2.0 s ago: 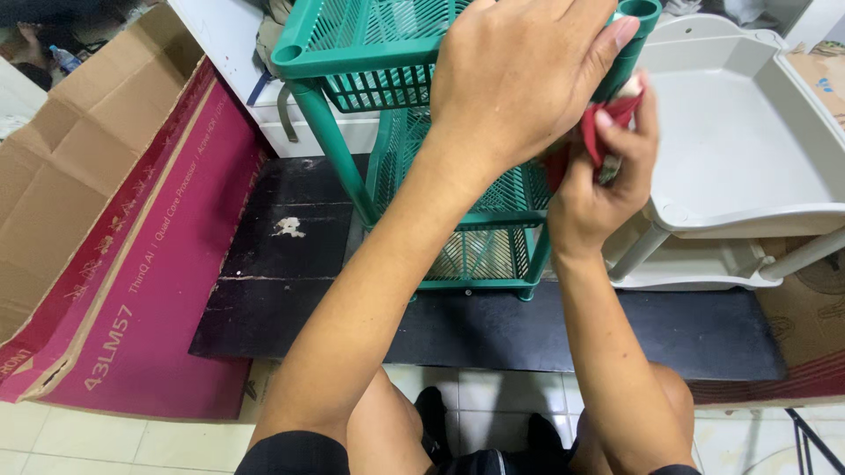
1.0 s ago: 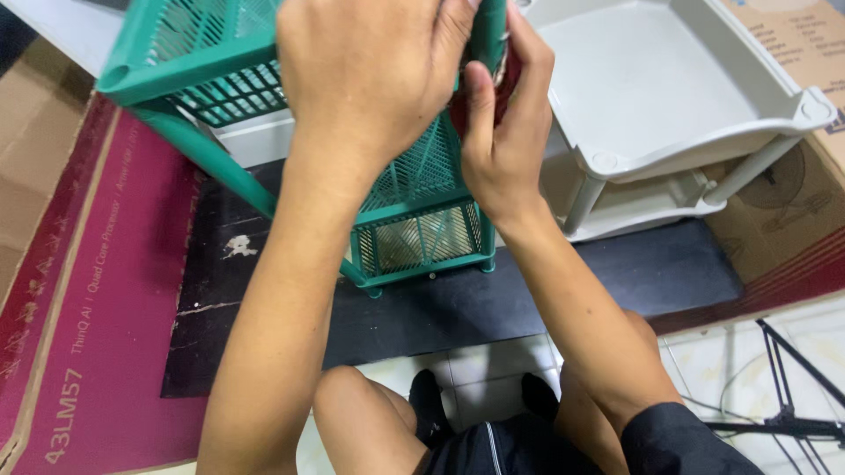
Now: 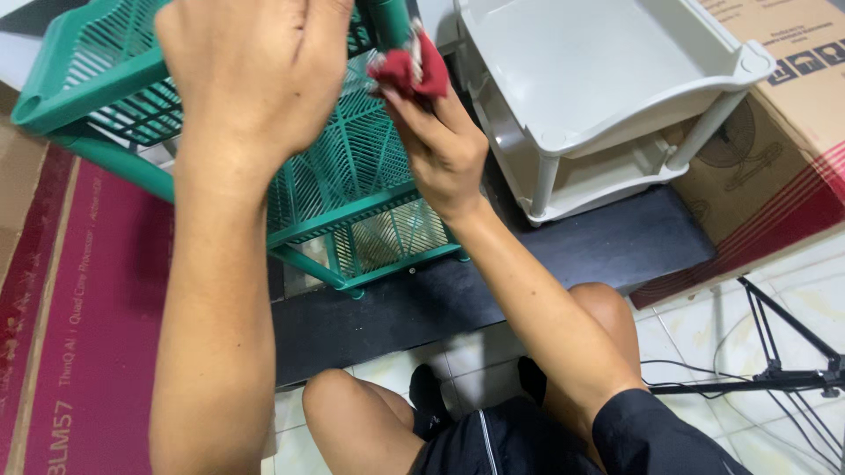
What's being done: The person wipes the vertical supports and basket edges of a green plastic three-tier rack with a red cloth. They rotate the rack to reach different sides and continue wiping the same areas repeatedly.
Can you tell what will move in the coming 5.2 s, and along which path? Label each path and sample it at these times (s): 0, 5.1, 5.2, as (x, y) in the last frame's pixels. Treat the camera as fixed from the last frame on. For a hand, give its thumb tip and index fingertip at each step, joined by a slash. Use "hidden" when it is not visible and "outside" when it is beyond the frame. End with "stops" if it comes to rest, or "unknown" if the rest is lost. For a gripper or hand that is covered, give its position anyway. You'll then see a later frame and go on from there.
red cloth: (412, 69) (470, 162) (435, 122)
right hand: (387, 104)/(391, 76) (481, 141)/(477, 160) (457, 112)/(463, 92)

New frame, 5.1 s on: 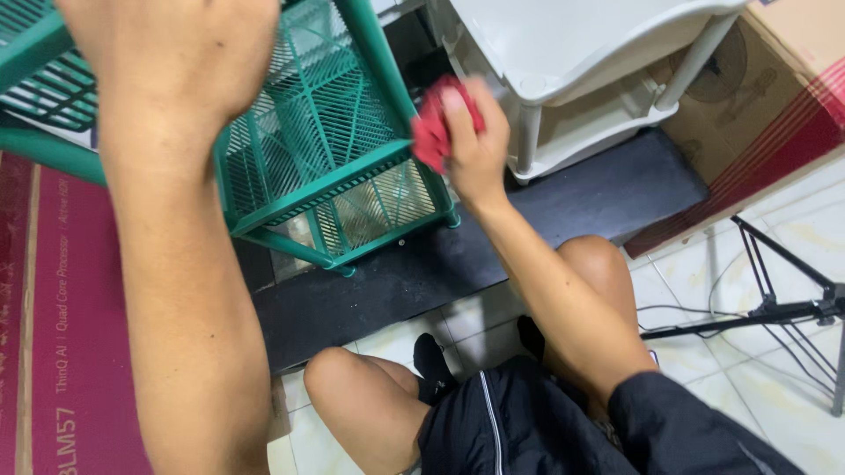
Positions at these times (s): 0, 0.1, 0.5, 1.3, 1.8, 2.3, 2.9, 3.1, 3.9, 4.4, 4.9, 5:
green plastic three-tier rack: hidden (300, 120) (305, 106) (282, 93) (249, 82) (243, 89) (228, 86) (224, 93) (261, 106) (263, 107) stops
red cloth: (440, 121) (395, 76) (397, 152) (384, 127) (335, 14) (400, 116) (371, 125) (375, 152) outside (404, 96) outside outside
right hand: (450, 96)/(447, 119) (419, 63)/(425, 39) (410, 138)/(413, 96) (414, 110)/(394, 84) outside (366, 112)/(387, 106) (395, 43)/(385, 26) (379, 123)/(384, 59) outside (402, 76)/(410, 51) outside outside

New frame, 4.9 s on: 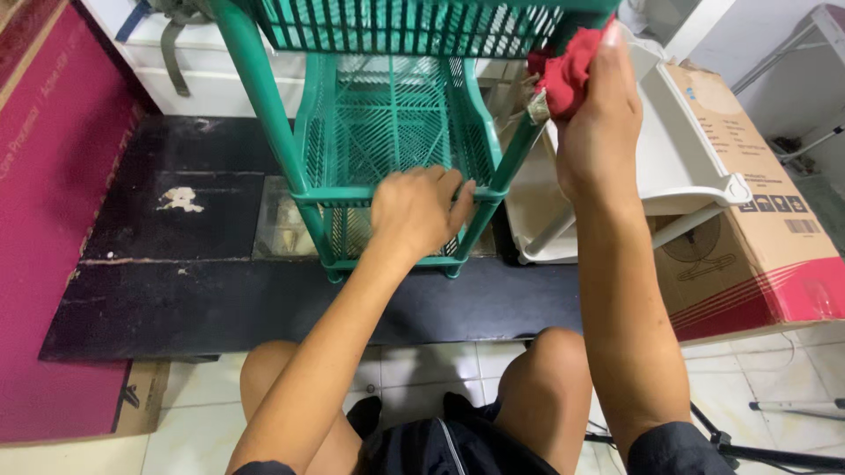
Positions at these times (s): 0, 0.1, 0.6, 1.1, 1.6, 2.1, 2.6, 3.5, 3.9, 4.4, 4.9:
green plastic three-tier rack: (393, 112) (392, 111) (392, 111) (394, 113) (394, 111) (407, 113) (404, 109) (415, 109) (423, 110) (426, 107) (432, 111)
red cloth: (565, 73) (557, 78) (510, 153) (551, 79) (522, 137) (518, 198) (478, 222) (476, 220) (487, 243) (505, 204) (443, 258)
right hand: (613, 46)/(571, 33) (605, 44)/(594, 20) (514, 149)/(536, 124) (603, 64)/(580, 52) (510, 136)/(530, 109) (507, 200)/(525, 175) (472, 232)/(479, 216) (473, 223)/(484, 198) (475, 243)/(470, 235) (495, 216)/(509, 186) (463, 237)/(447, 232)

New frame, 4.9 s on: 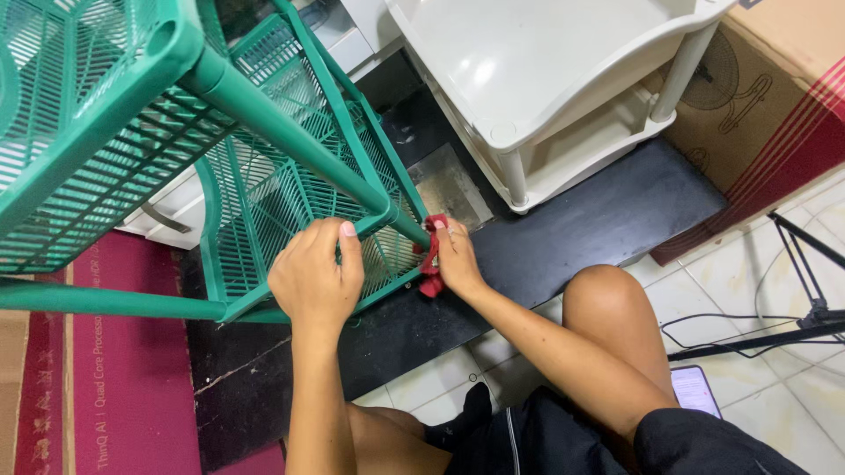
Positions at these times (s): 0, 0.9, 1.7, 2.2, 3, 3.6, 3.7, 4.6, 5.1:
green plastic three-tier rack: (264, 178) (274, 183) (258, 165) (223, 159) (262, 185) (250, 190) (246, 186) (238, 186) (247, 197)
red cloth: (432, 253) (419, 253) (423, 268) (390, 246) (414, 240) (439, 238) (445, 248) (434, 256) (392, 166)
right hand: (438, 224)/(425, 225) (433, 243)/(423, 226) (423, 239)/(411, 223) (407, 234)/(407, 222) (414, 192)/(409, 195) (444, 234)/(441, 230) (453, 237)/(450, 233) (435, 249)/(426, 236) (399, 158)/(393, 122)

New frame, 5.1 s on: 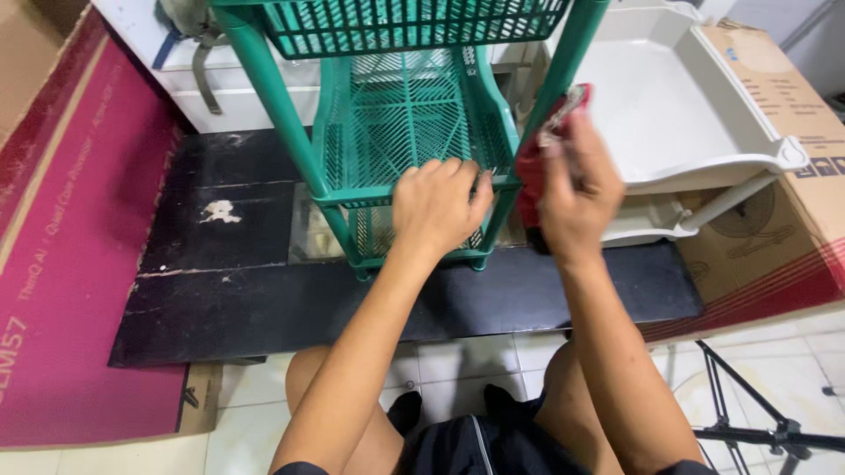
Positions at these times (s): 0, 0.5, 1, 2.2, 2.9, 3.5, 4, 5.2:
green plastic three-tier rack: (407, 112) (411, 116) (423, 113) (438, 111) (435, 115) (434, 118) (440, 118) (418, 92)
red cloth: (544, 148) (493, 234) (496, 214) (510, 234) (477, 243) (502, 199) (481, 249) (497, 213)
right hand: (553, 144)/(571, 114) (501, 230)/(496, 224) (488, 206)/(496, 191) (520, 227)/(536, 209) (482, 272)/(490, 226) (497, 201)/(503, 175) (476, 256)/(489, 233) (508, 216)/(515, 189)

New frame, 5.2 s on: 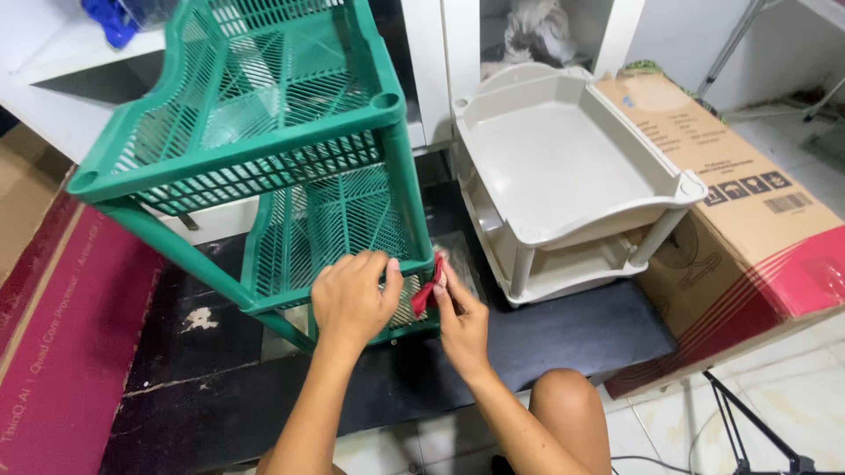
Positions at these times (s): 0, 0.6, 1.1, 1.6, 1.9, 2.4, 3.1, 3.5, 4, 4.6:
red cloth: (428, 285) (422, 273) (435, 287) (420, 169) (428, 244) (431, 224) (418, 209) (433, 251) (417, 165) (459, 234)
left hand: (394, 262)/(385, 267) (395, 261)/(384, 268) (392, 261)/(381, 271) (394, 258)/(383, 269) (394, 261)/(383, 270) (395, 261)/(384, 269) (402, 268)/(391, 265) (401, 260)/(390, 267) (402, 259)/(392, 269) (410, 259)/(387, 218)
right hand: (437, 286)/(442, 258) (434, 265)/(439, 238) (441, 291)/(445, 266) (416, 167)/(429, 128) (422, 254)/(419, 243) (418, 243)/(416, 229) (425, 195)/(430, 170) (437, 257)/(436, 244) (438, 163)/(449, 119) (471, 232)/(484, 197)

